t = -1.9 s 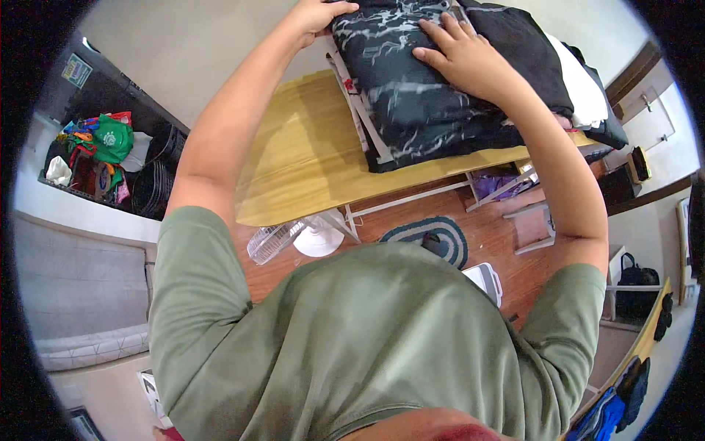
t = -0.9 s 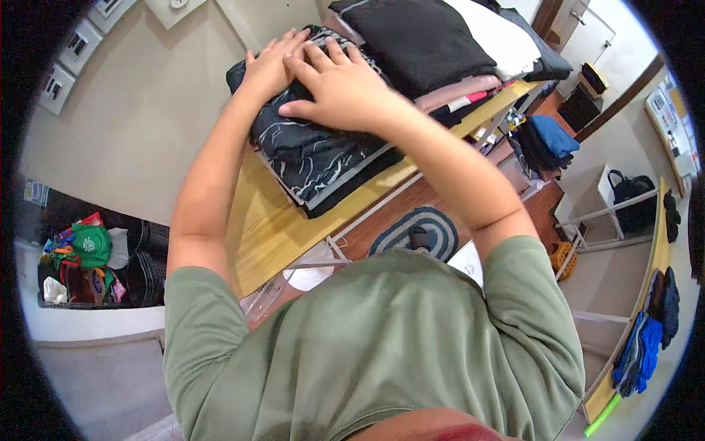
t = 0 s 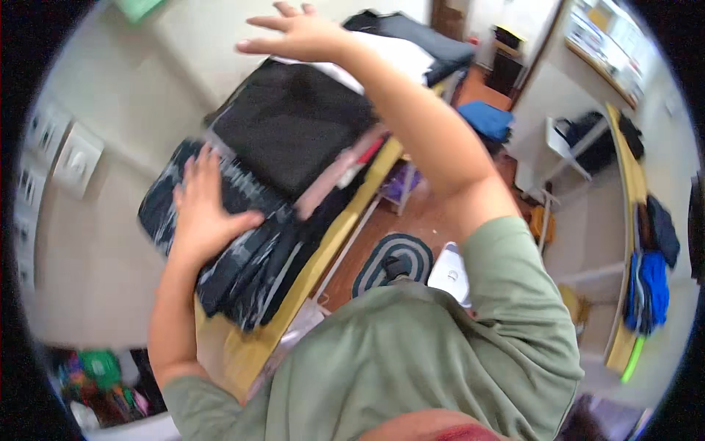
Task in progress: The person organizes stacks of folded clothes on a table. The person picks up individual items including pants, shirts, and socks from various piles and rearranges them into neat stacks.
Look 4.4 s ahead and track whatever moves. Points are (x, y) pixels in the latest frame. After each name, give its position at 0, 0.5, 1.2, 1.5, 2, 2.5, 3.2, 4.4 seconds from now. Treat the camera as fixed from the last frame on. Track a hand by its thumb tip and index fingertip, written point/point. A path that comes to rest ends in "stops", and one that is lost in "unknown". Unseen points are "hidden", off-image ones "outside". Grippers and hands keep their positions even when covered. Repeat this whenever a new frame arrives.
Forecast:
royal blue and navy folded underwear: (652, 287) (652, 287) (652, 287) (652, 287) (657, 278) (685, 285) (472, 317) (192, 163)
left hand: (253, 224)/(210, 150) (216, 263)/(177, 155) (250, 367)/(231, 290) (257, 380)/(242, 324) (439, 380)/(453, 320) (509, 338)/(548, 293) (378, 372)/(378, 317) (167, 121)/(160, 91)
right hand: (237, 71)/(242, 29) (315, 38)/(340, 14) (533, 254)/(532, 254) (654, 261)/(655, 258) (648, 292)/(649, 289) unknown

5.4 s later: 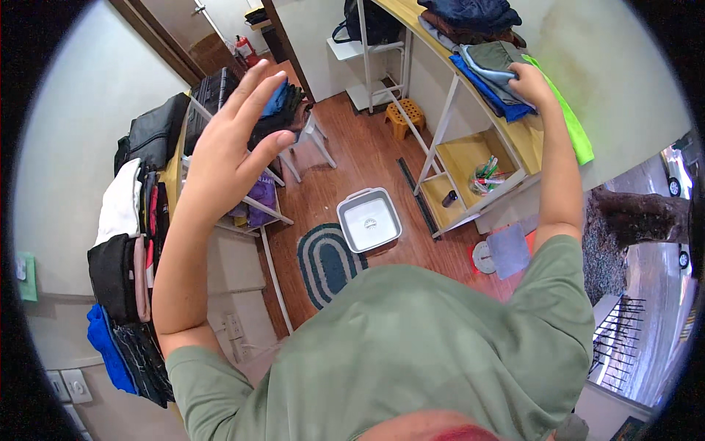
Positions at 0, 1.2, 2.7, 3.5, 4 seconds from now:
light blue shorts: (490, 75) (130, 347) (133, 354) (127, 364) (122, 355)
left hand: (293, 133)/(281, 72) (119, 368)/(115, 361) (167, 402)/(154, 392) (151, 395)/(151, 400) (140, 396)/(128, 394)
right hand: (510, 79)/(508, 71) (83, 325)/(93, 310) (138, 379)/(134, 372) (123, 362)/(111, 358) (102, 284)/(99, 289)

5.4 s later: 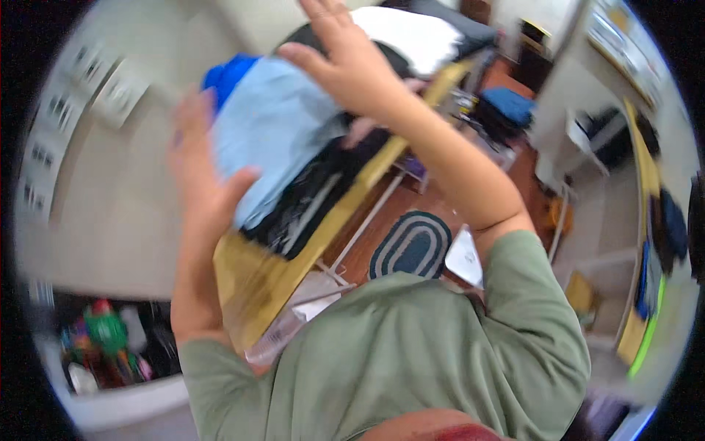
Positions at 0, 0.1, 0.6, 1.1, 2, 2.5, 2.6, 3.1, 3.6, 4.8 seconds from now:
gray folded shorts: hidden (655, 286) (655, 286) (654, 283) (607, 202) (534, 151) (498, 133) (209, 100) (198, 134) (198, 134)
blue folded shorts: hidden (650, 274) (650, 274) (650, 274) (566, 191) (434, 272) (349, 294) (214, 306) (215, 309) (231, 333)
left hand: (269, 172)/(210, 95) (256, 206)/(196, 116) (419, 226)/(404, 152) (537, 259)/(551, 228) (567, 198)/(583, 201) (336, 264)/(374, 220) (255, 307)/(280, 251) (182, 352)/(180, 303) (169, 340)/(166, 275) (191, 378)/(186, 319)
right hand: (285, 61)/(304, 1) (378, 73)/(403, 20) (649, 252)/(655, 263) (638, 270)/(639, 270) (564, 226)/(590, 195) (557, 105)/(527, 110) (526, 55)/(489, 67) (230, 61)/(209, 83) (278, 72)/(246, 106) (265, 94)/(219, 92)

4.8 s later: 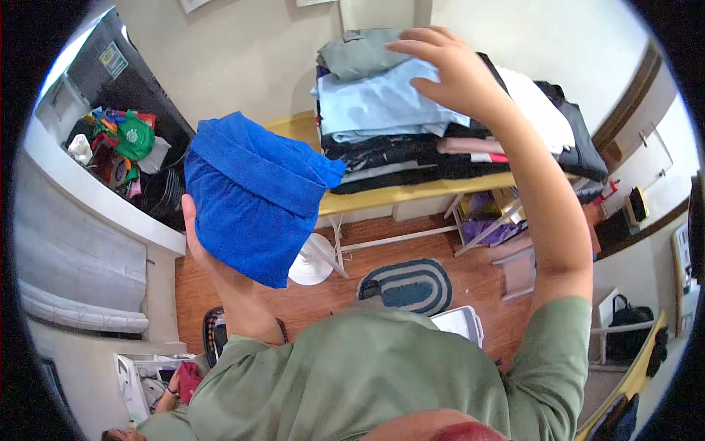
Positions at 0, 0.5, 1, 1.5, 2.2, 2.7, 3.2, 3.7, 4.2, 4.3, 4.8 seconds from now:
gray folded shorts: (363, 53) (368, 45) (357, 51) (345, 58) (345, 58) (345, 58) (345, 58) hidden hidden hidden hidden
blue folded shorts: (256, 193) (247, 126) (285, 20) (418, 12) (389, 96) (403, 105) stops
dark gray boxer briefs: hidden hidden (334, 78) (274, 98) (231, 148) (330, 51) (372, 13) (371, 51) stops
left hand: (188, 199)/(228, 161) (168, 144)/(205, 103) (223, 47)/(288, 8) (214, 96)/(253, 68) (186, 153)/(212, 126) outside outside (384, 46)/(377, 28) (400, 62)/(401, 22) (417, 86)/(424, 45) (462, 82)/(497, 33)
right hand: (420, 74)/(394, 46) (342, 67)/(341, 46) (298, 58)/(281, 37) outside (403, 66)/(370, 47) outside outside (412, 60)/(409, 24) (437, 152)/(445, 93) (472, 173)/(478, 124) (459, 253)/(461, 251)

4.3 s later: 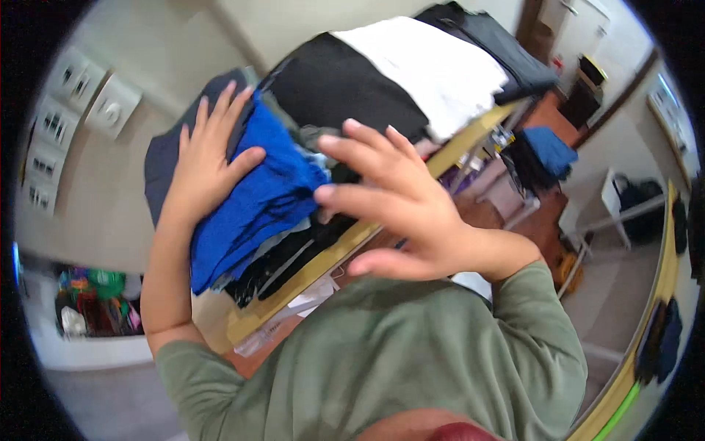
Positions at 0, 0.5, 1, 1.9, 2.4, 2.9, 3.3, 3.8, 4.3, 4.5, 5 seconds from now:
black and navy sock bundle: hidden hidden hidden (683, 214) (683, 214) (683, 214) (683, 214) (681, 220) (674, 173) (663, 147) (597, 51)
bunch of black socks: hidden hidden hidden (683, 234) (683, 234) (674, 238) (672, 247) (672, 246) (671, 249) (669, 256) (657, 172)
left hand: (255, 147)/(236, 85) (244, 183)/(264, 24) (395, 88)/(452, 10) (480, 88)/(506, 31) (609, 82)/(618, 61) (671, 157)/(675, 152) (678, 229)/(687, 219) (678, 226)/(679, 222) (673, 175)/(671, 173) (662, 146)/(662, 144) (604, 71)/(599, 60)
right hand: (356, 261)/(329, 184) (422, 264)/(426, 255) (439, 290)/(446, 278) (496, 242)/(502, 230) (671, 183)/(681, 197) (671, 222)/(678, 231) (670, 235)/(675, 240) (670, 235)/(675, 238) (671, 240)/(679, 238) (673, 243)/(674, 245) (632, 154)/(632, 152)

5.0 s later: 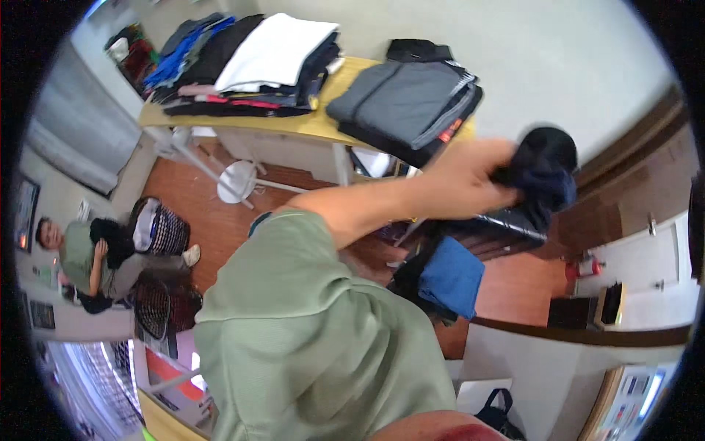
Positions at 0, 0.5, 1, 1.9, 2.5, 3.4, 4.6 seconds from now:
black and navy sock bundle: (542, 171) (327, 25) (215, 5) (223, 6) (208, 8) (211, 10) (199, 18)
bunch of black socks: (504, 435) (573, 175) (250, 37) (262, 37) stops
dark navy sock pair: hidden hidden hidden (294, 36) (294, 36) (318, 15) (313, 17)
left hand: (515, 199)/(523, 178) outside (200, 10)/(196, 2) (212, 20)/(210, 8) (201, 21)/(199, 10) (202, 24)/(201, 12) (191, 31)/(190, 18)
right hand: (532, 391)/(536, 391) (561, 179)/(579, 167) (287, 61)/(269, 24) (299, 32)/(308, 22) (330, 11)/(325, 9) (337, 14)/(333, 6) (312, 11)/(316, 7)

